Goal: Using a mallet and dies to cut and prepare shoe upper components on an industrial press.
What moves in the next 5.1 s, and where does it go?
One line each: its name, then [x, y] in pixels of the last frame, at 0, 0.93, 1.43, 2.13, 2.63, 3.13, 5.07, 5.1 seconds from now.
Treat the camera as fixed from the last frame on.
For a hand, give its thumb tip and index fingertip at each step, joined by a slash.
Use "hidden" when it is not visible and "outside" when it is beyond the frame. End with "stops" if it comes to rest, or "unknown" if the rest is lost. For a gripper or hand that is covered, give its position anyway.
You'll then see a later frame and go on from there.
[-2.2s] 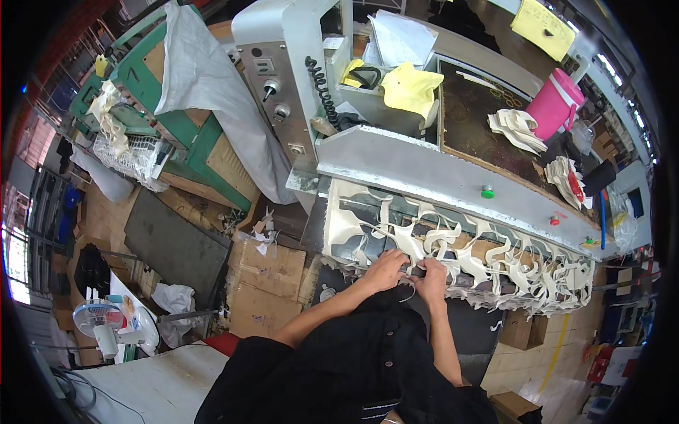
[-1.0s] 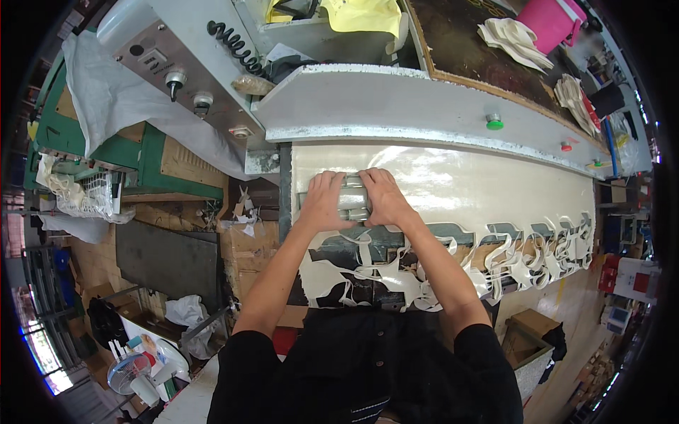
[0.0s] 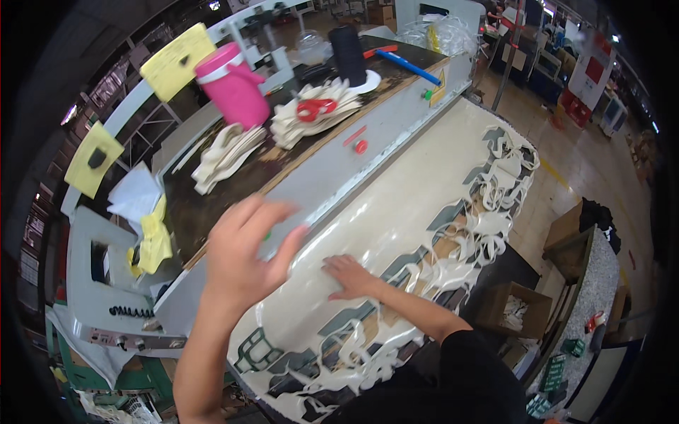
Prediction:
green metal cutting die: [256, 351] [256, 351] [256, 351] [256, 351] [256, 351] [256, 352] [260, 330] [263, 327]
hammer with blue handle and red head: [403, 64] [388, 59] [294, 384] [247, 405] [246, 404] [158, 245] [177, 261] [177, 261]
left hand: [304, 229]/[295, 209] [409, 122]/[404, 114] [311, 397]/[329, 404] [256, 412]/[275, 416] [250, 408]/[266, 411] [165, 258]/[160, 261] [237, 338]/[238, 339] [239, 341]/[237, 341]
right hand: [330, 297]/[323, 269] [326, 283]/[323, 277] [298, 346]/[292, 340] [283, 355]/[286, 352] [279, 355]/[283, 351] [281, 360]/[272, 344] [283, 327]/[269, 312] [286, 326]/[274, 310]

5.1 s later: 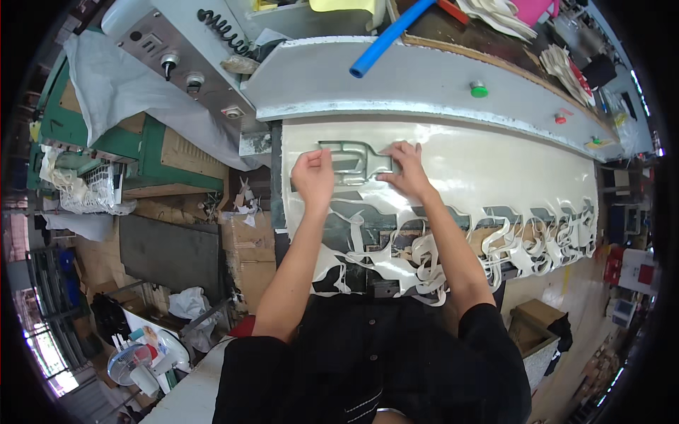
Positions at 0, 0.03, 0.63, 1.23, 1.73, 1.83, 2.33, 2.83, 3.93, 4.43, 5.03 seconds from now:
green metal cutting die: [355, 163] [358, 163] [357, 167] [356, 169] [356, 168] [356, 169] [356, 168] [356, 168] [351, 139] stops
glossy cream material sheet: [446, 201] [446, 201] [446, 201] [446, 201] [446, 201] [446, 201] [446, 201] [446, 201] [443, 189] [466, 175] [459, 188]
dark sliding press table: [279, 207] [279, 207] [279, 207] [279, 207] [279, 207] [279, 207] [279, 207] [279, 207] [277, 195] [276, 181] [278, 191]
left hand: [327, 154]/[321, 156] [326, 158]/[318, 156] [329, 193]/[325, 181] [329, 195]/[321, 179] [329, 196]/[325, 184] [329, 196]/[324, 184] [327, 194]/[323, 183] [330, 194]/[321, 179] [386, 275]/[387, 259] [387, 245]/[388, 228] [387, 244]/[388, 229]
right hand: [379, 178]/[382, 154] [381, 179]/[384, 155] [391, 177]/[393, 154] [391, 179]/[394, 156] [393, 179]/[396, 158] [392, 180]/[395, 158] [391, 178]/[395, 155] [392, 178]/[395, 155] [413, 153]/[416, 138] [418, 176]/[424, 174] [407, 245]/[414, 228]

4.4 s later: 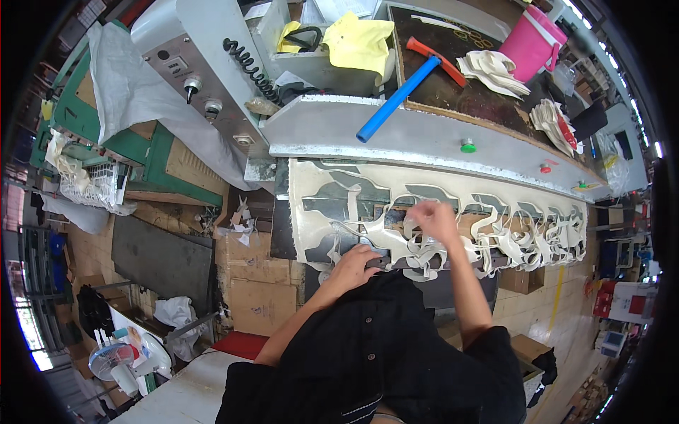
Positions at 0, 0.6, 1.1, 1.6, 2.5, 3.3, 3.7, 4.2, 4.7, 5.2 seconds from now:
green metal cutting die: [351, 175] [351, 175] [351, 175] [350, 199] [321, 204] [342, 277] [344, 294] [341, 303] [322, 291] [247, 290]
glossy cream material sheet: [451, 212] [444, 224] [440, 222] [441, 232] stops
dark sliding press table: [282, 207] [283, 215] [281, 213] [282, 232] stops
cream forked cut piece: hidden hidden hidden hidden [334, 202] [362, 272] [363, 290] [362, 308] [365, 268] [426, 226]
left hand: [376, 271]/[378, 256] [376, 270]/[378, 257] [378, 258]/[375, 253] [386, 212]/[385, 194] [306, 215]/[303, 190] [354, 293]/[330, 282] [367, 311]/[347, 295] [356, 323]/[351, 300] [323, 303]/[329, 290] [255, 295]/[253, 291]
right hand: [407, 212]/[413, 210] [394, 272]/[401, 257] [397, 277]/[400, 264] [395, 218]/[398, 213] [352, 195]/[360, 191] [369, 265]/[368, 257] [369, 310]/[359, 294] [357, 325]/[354, 300] [390, 253]/[385, 254] [434, 223]/[433, 221]

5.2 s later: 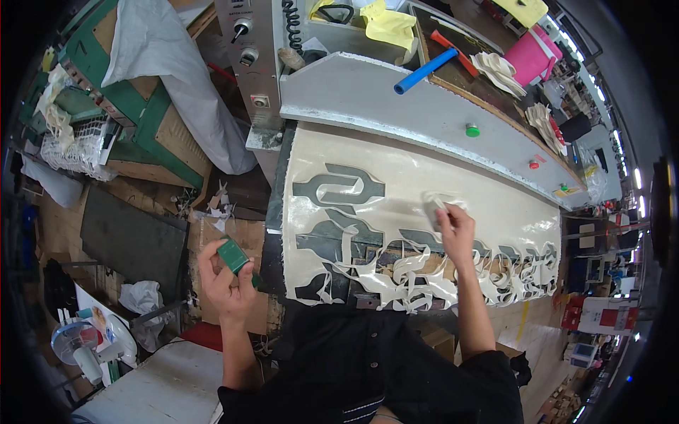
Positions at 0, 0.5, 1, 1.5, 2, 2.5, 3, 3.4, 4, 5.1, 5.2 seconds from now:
green metal cutting die: [237, 260] [292, 274] [402, 230] [403, 209] [398, 208] [398, 212] [401, 216] [400, 218] [393, 213] hidden hidden
glossy cream material sheet: [430, 223] [430, 223] [430, 223] [430, 223] [430, 223] [430, 223] [430, 223] [430, 223] [430, 223] [452, 256] [454, 253]
dark sliding press table: [275, 207] [275, 207] [275, 207] [275, 207] [275, 207] [275, 207] [275, 207] [275, 207] [275, 207] [279, 227] [281, 231]
cream forked cut piece: [436, 207] [332, 190] [341, 182] stops
left hand: [250, 263]/[246, 260] [308, 273]/[304, 268] [410, 225]/[408, 200] [389, 206]/[382, 208] [381, 226]/[370, 205] [380, 230]/[369, 207] [380, 232]/[370, 211] [378, 232]/[367, 211] [374, 233]/[364, 213] [383, 285]/[382, 269] [382, 286]/[382, 270]
right hand: [440, 209]/[437, 207] [350, 188]/[353, 185] [426, 252]/[423, 224] [422, 233]/[437, 203] [413, 229]/[420, 216] [412, 233]/[420, 220] [416, 239]/[421, 224] [414, 241]/[419, 225] [410, 236]/[418, 219] [409, 282]/[417, 273] [405, 292]/[417, 278]

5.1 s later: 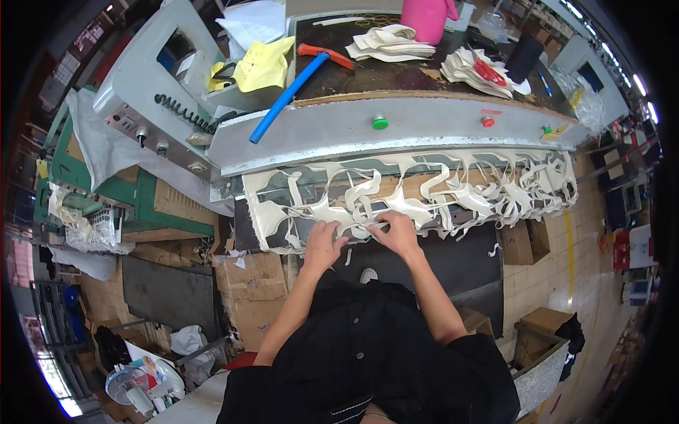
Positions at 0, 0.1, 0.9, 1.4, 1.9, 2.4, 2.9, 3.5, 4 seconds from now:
green metal cutting die: hidden hidden [341, 148] [341, 148] [325, 128] [367, 153] [375, 163] [367, 160] [361, 155]
glossy cream material sheet: [419, 196] [420, 193] [415, 180] [407, 195] stops
dark sliding press table: [243, 212] [244, 214] [241, 197] [246, 192] stops
cream forked cut piece: hidden hidden hidden hidden hidden [326, 157] [323, 160] [306, 143] [306, 143]
left hand: [346, 238]/[339, 223] [345, 240]/[339, 224] [342, 220]/[337, 206] [361, 183]/[360, 171] [317, 123]/[313, 121] [345, 143]/[352, 149] [317, 162]/[315, 162] [325, 174]/[315, 160] [341, 178]/[338, 171]
right hand: [369, 228]/[378, 218] [371, 239]/[379, 223] [378, 229]/[383, 220] [375, 165]/[375, 161] [362, 184]/[364, 162] [391, 169]/[389, 149] [394, 172]/[394, 152] [387, 169]/[386, 149] [383, 166]/[383, 147]

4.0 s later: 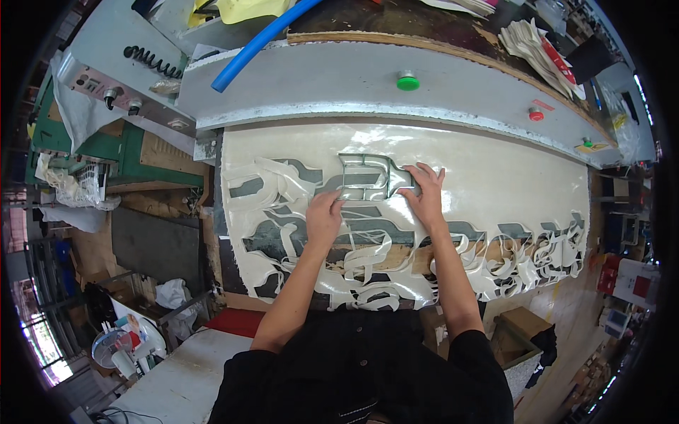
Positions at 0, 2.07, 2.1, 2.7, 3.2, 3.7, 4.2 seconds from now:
green metal cutting die: [375, 177] hidden hidden hidden hidden [379, 160] [403, 164]
glossy cream material sheet: [412, 214] [416, 208] [418, 208] [431, 210] [421, 208] [432, 206] [432, 206]
left hand: [343, 201]/[340, 191] [329, 287]/[325, 269] [330, 283]/[326, 265] [325, 272]/[319, 256] [325, 273]/[320, 258] [377, 238]/[369, 221] [385, 182]/[389, 156]
right hand: [399, 192]/[406, 168] [371, 141]/[386, 144] [373, 138]/[389, 141] outside outside [429, 236]/[431, 220] [418, 190]/[422, 178]

